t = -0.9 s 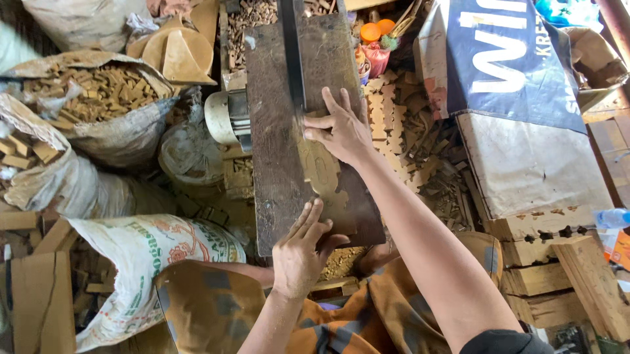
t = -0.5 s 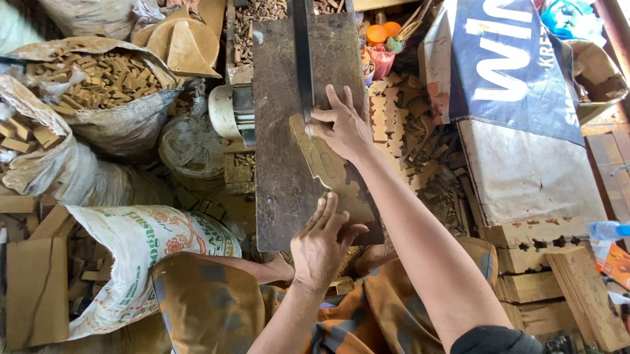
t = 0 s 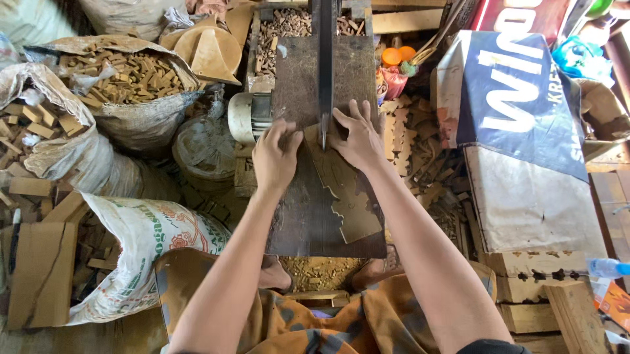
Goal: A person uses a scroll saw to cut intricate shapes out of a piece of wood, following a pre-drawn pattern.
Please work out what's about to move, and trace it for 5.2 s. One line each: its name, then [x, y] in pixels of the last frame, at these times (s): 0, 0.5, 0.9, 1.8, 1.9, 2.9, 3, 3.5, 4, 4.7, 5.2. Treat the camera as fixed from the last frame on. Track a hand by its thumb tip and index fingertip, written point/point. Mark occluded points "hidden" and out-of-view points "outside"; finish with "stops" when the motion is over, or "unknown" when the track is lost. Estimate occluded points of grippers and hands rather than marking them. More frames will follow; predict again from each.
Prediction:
flat wooden board with drawn pattern: [339, 180] [342, 168] [343, 165] [341, 159] [341, 160] [341, 162] [341, 161] [341, 158] [341, 155] [340, 157] [339, 150]
left hand: [299, 129]/[293, 126] [319, 132]/[311, 121] [321, 135]/[308, 125] [316, 131]/[303, 122] [317, 129]/[304, 121] [328, 120]/[317, 115] [328, 116]/[318, 114] [335, 121]/[322, 116] [334, 119]/[321, 115] [323, 143]/[317, 119] [321, 154]/[312, 118]
right hand: [327, 135]/[334, 107] [323, 195]/[362, 164] [338, 202]/[359, 164] [341, 194]/[359, 158] [340, 193]/[359, 158] [322, 191]/[353, 170] [320, 190]/[353, 170] [320, 186]/[350, 167] [321, 183]/[349, 165] [333, 189]/[348, 155] [347, 172]/[340, 139]

